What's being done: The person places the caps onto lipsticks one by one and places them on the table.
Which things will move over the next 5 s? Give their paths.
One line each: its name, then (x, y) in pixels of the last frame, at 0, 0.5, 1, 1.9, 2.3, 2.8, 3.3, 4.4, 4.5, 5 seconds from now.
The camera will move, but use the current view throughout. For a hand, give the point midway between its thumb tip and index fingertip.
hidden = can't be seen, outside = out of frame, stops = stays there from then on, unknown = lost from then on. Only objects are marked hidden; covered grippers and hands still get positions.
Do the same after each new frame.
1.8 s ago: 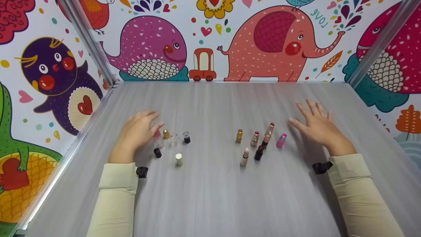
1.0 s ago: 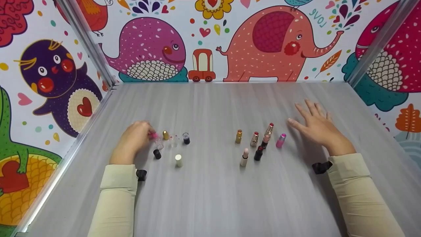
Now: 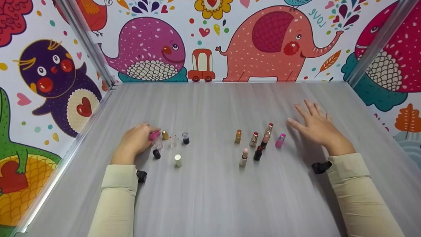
pink lipstick cap: (155, 135) (154, 135) (154, 137) (148, 141) (149, 141) (148, 141) (131, 129) (166, 115) (173, 117) (199, 122)
pink lipstick: (280, 140) (280, 140) (280, 140) (280, 140) (280, 140) (281, 139) (292, 133) (292, 124) (287, 124) (268, 128)
left hand: (155, 138) (155, 137) (155, 139) (149, 146) (149, 145) (149, 146) (136, 133) (169, 121) (176, 122) (201, 126)

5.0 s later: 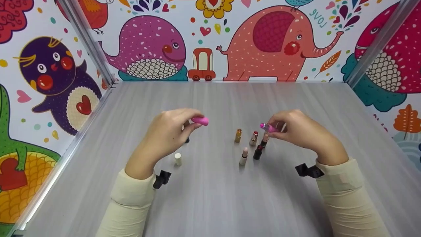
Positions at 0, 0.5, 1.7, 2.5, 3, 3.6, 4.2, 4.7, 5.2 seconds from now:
pink lipstick cap: (200, 120) (207, 118) (221, 131) (226, 134) (229, 137) (228, 136) (228, 136) (220, 126) (197, 112)
pink lipstick: (268, 128) (253, 122) (242, 133) (243, 137) (243, 137) (242, 138) (242, 137) (235, 128) (213, 114)
left hand: (202, 125) (207, 123) (222, 134) (226, 139) (228, 142) (226, 142) (228, 142) (219, 129) (197, 114)
right hand: (266, 138) (253, 133) (243, 142) (240, 146) (237, 145) (235, 145) (234, 145) (238, 135) (250, 122)

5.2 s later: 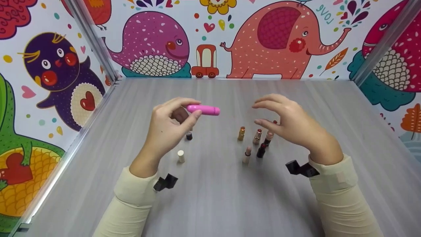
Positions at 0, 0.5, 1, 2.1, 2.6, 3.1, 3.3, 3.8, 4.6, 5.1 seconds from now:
pink lipstick cap: (201, 109) (178, 96) (166, 97) (156, 114) stops
pink lipstick: (216, 111) (194, 98) (177, 100) (159, 120) (160, 125) (160, 125) (160, 125) (160, 125) hidden hidden
left hand: (200, 111) (178, 98) (166, 96) (156, 115) (157, 119) (158, 119) (157, 118) (155, 112) (168, 128) (168, 132)
right hand: (254, 120) (262, 110) (269, 106) (271, 106) (271, 107) stops

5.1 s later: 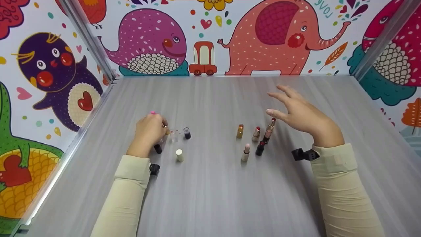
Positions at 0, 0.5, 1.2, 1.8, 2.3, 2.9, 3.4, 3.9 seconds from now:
gold lipstick: (240, 131) (240, 131) (240, 131) (240, 132) (240, 132) (242, 133) (245, 124) (248, 118)
right hand: (267, 106) (253, 116) (242, 129) (242, 134) (241, 135) (241, 141) (244, 131) (246, 126)

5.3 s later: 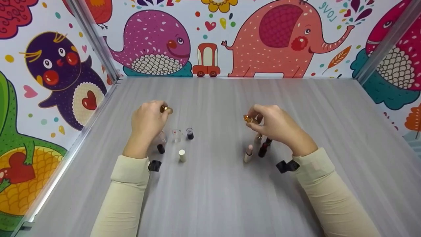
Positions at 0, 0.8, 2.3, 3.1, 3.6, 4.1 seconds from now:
gold lipstick cap: (167, 110) (196, 110) (224, 128) (226, 132) stops
gold lipstick: (249, 119) (245, 120) (237, 131) stops
left hand: (169, 113) (195, 114) (222, 132) (226, 137) stops
right hand: (248, 126) (245, 127) (234, 138) (232, 140) stops

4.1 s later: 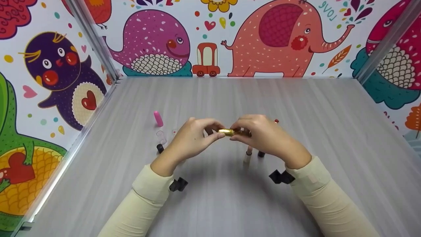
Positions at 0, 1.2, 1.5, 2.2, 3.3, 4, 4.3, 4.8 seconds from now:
gold lipstick cap: (226, 132) (223, 128) (216, 123) (204, 115) (201, 123) (179, 113) (171, 115) (163, 116)
gold lipstick: (236, 133) (235, 130) (229, 124) (214, 117) (209, 127) (186, 116) (177, 119) (168, 120)
left hand: (225, 137) (221, 133) (214, 126) (202, 117) (200, 124) (178, 115) (169, 116) (162, 116)
right hand: (230, 141) (233, 138) (239, 132) (246, 127) (241, 135) (244, 132) (247, 129) (254, 120)

